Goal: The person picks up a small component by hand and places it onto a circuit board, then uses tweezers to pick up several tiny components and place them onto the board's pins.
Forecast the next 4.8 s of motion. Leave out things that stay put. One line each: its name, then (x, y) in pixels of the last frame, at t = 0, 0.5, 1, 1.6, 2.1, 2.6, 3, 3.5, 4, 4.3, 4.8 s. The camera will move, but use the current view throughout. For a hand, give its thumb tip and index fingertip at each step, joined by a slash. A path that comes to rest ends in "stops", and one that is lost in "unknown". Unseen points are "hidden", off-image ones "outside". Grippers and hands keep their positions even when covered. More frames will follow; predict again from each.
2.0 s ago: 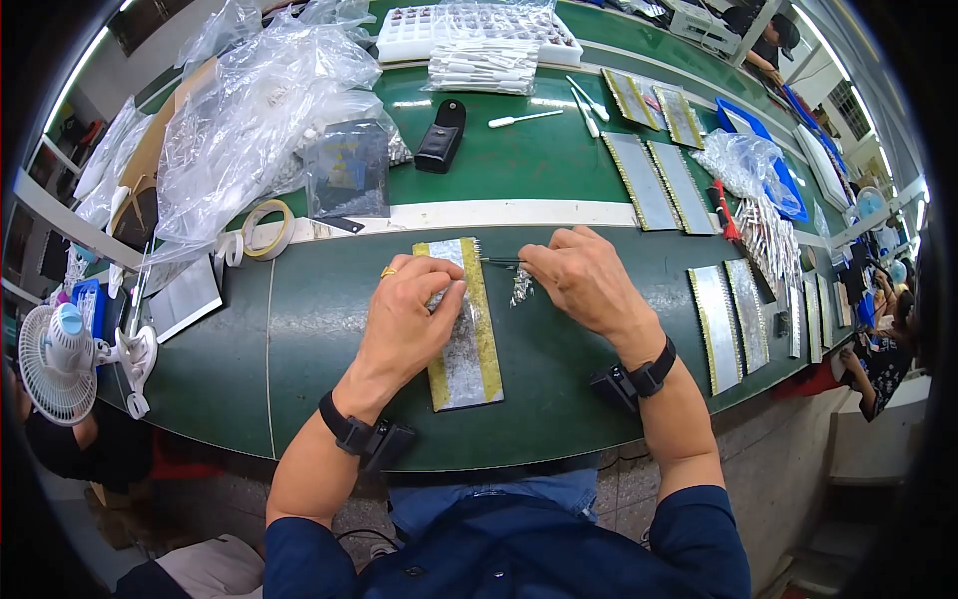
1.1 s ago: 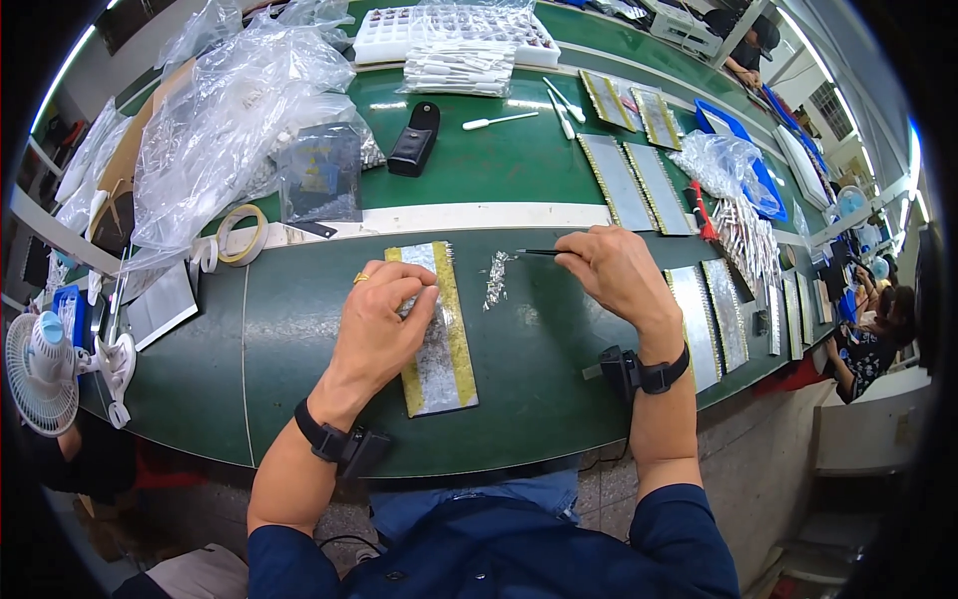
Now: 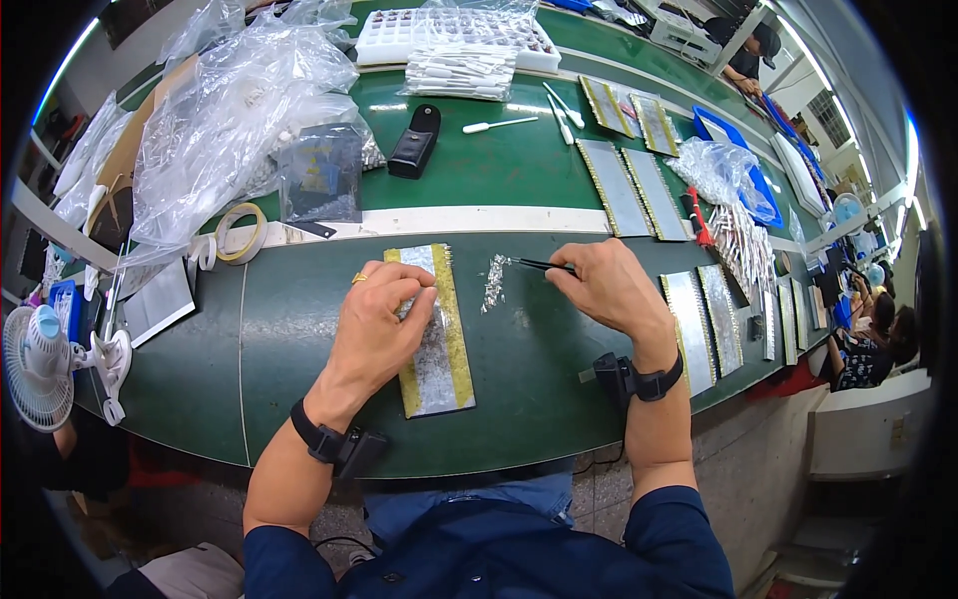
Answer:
black tweezers: (545, 265) (542, 269) (517, 254) (482, 273) (482, 273) (483, 274) (482, 275) (485, 271) (534, 266) stops
right hand: (553, 272)/(557, 264) (548, 276)/(554, 269) (543, 263)/(538, 254) (512, 280)/(501, 273) (507, 283)/(502, 276) (500, 288)/(497, 278) (502, 286)/(500, 275) (509, 282)/(507, 271) (546, 274)/(548, 266) (554, 272)/(555, 265) (555, 273)/(558, 265)

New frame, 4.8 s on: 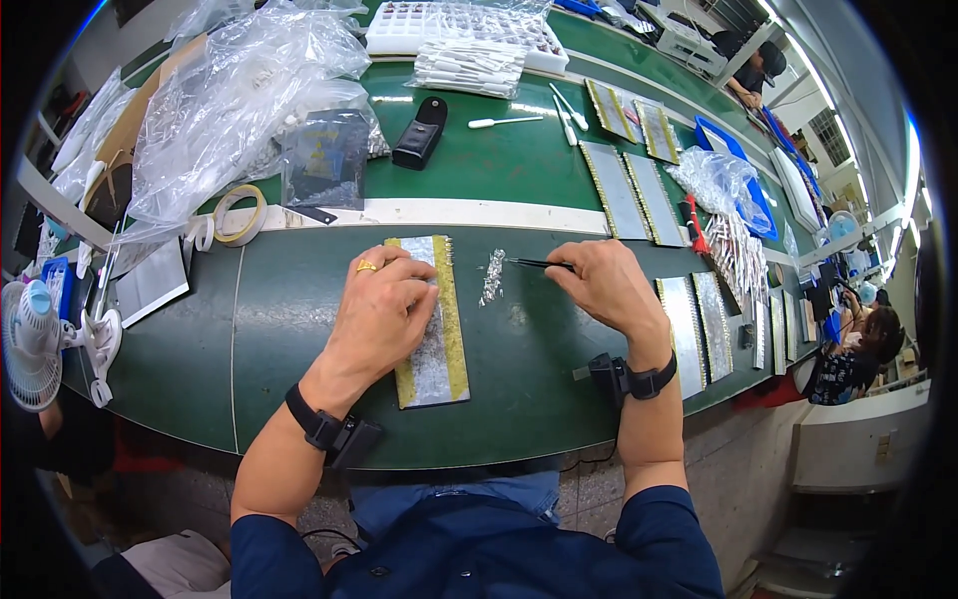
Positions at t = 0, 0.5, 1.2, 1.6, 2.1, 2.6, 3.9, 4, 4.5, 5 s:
black tweezers: (539, 264) (516, 261) (482, 270) (502, 262) (536, 258) (532, 258) (482, 277) stops
right hand: (553, 270)/(555, 263) (536, 271)/(538, 262) (501, 278)/(501, 269) (519, 272)/(521, 260) (549, 266)/(553, 258) (545, 266)/(548, 260) (503, 287)/(502, 277) (502, 288)/(501, 277) (508, 282)/(507, 272) (508, 282)/(506, 271)

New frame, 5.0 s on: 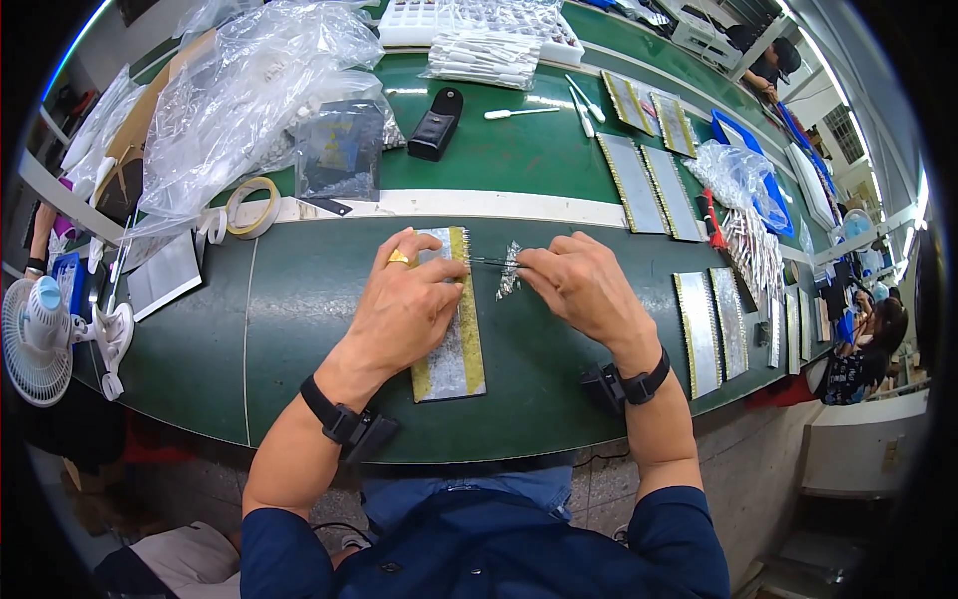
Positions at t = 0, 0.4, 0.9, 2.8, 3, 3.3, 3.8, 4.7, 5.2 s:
black tweezers: (501, 264) (499, 269) (498, 268) (498, 269) (504, 267) (542, 257) stops
right hand: (525, 275)/(524, 264) (518, 280)/(517, 269) (519, 281)/(518, 269) (521, 281)/(520, 270) (525, 278)/(525, 268) (552, 265)/(556, 257) (560, 262)/(562, 255) (558, 260)/(560, 254) (547, 259)/(553, 251)

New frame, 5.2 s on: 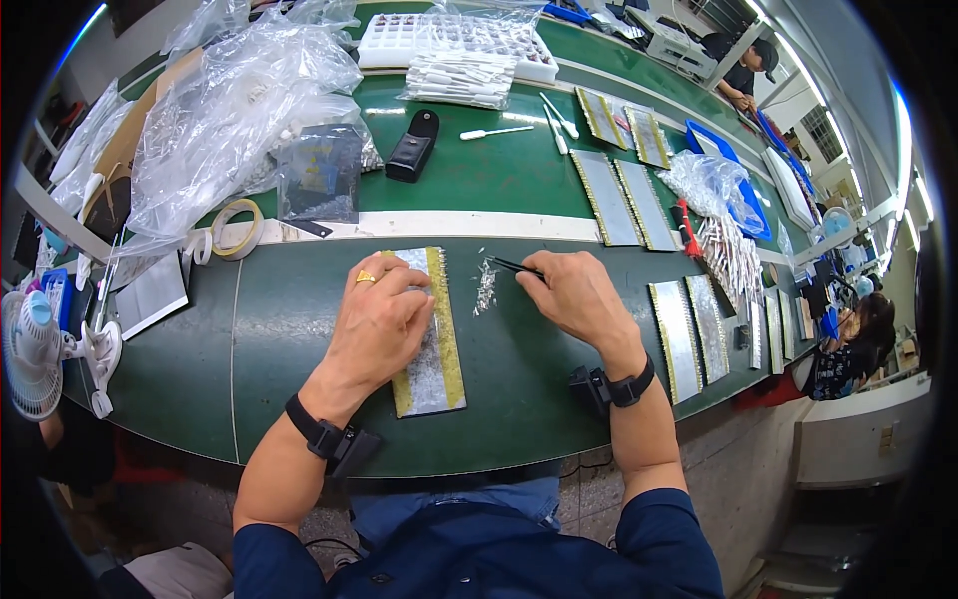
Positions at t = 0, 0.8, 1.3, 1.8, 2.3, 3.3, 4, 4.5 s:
black tweezers: (516, 268) (513, 262) (508, 265) (505, 264) (481, 287) (474, 290) (515, 272) (525, 273)
right hand: (523, 275)/(528, 267) (518, 270)/(527, 269) (513, 275)/(523, 275) (515, 275)/(523, 272) (506, 295)/(504, 284) (500, 297)/(495, 285) (526, 280)/(528, 269) (537, 278)/(539, 273)

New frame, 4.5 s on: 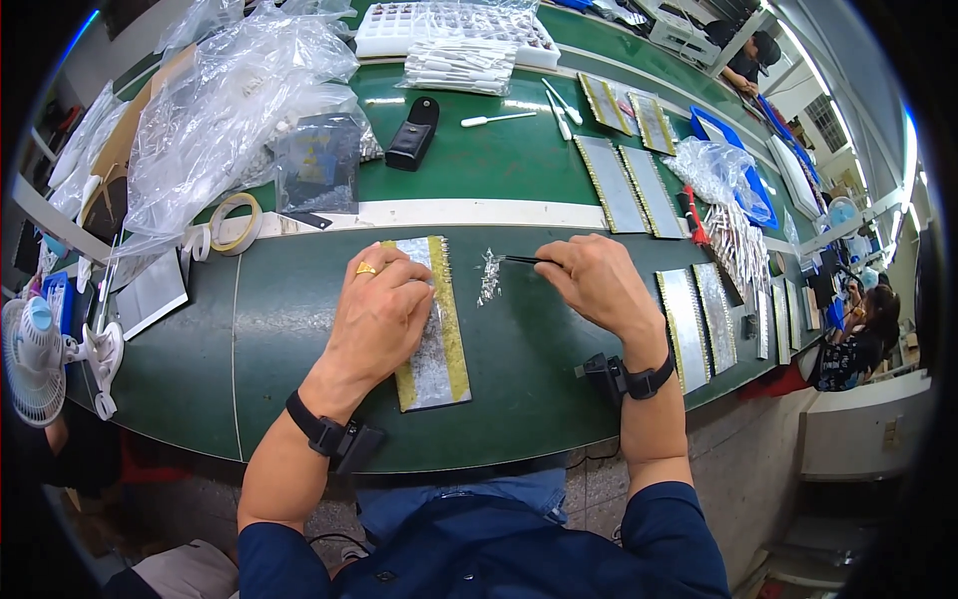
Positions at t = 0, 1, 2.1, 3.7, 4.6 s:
black tweezers: (530, 261) (533, 261) (498, 281) (489, 286) (535, 258)
left hand: (425, 296)/(423, 298) (428, 295)/(423, 300) (399, 259)/(384, 277) stops
right hand: (542, 266)/(544, 260) (549, 267)/(551, 260) (532, 293)/(505, 280) (516, 295)/(499, 283) (543, 264)/(547, 256)

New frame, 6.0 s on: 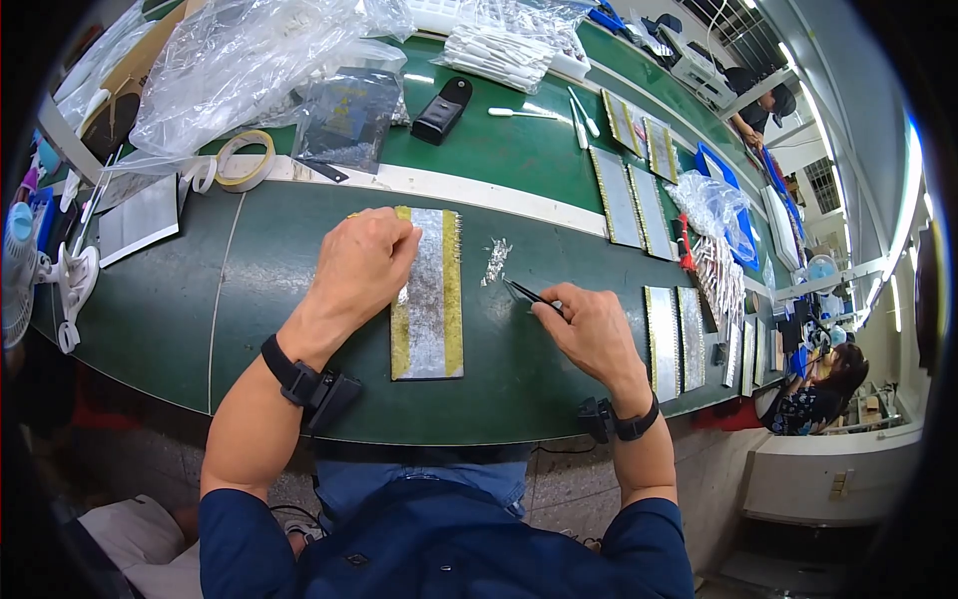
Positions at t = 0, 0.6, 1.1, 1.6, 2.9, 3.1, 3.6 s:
black tweezers: (533, 297) (496, 274) (488, 273) (488, 271) (523, 258) (536, 256) (540, 253)
left hand: (415, 236)/(397, 246) (418, 232)/(394, 249) (416, 236)/(394, 253) (414, 237)/(396, 252) (431, 250)/(421, 260) (424, 241)/(410, 256) (423, 244)/(410, 255)
right hand: (537, 306)/(544, 301) (520, 285)/(518, 275) (512, 285)/(507, 275) (511, 285)/(507, 274) (536, 272)/(538, 262) (546, 270)/(550, 260) (551, 267)/(552, 257)

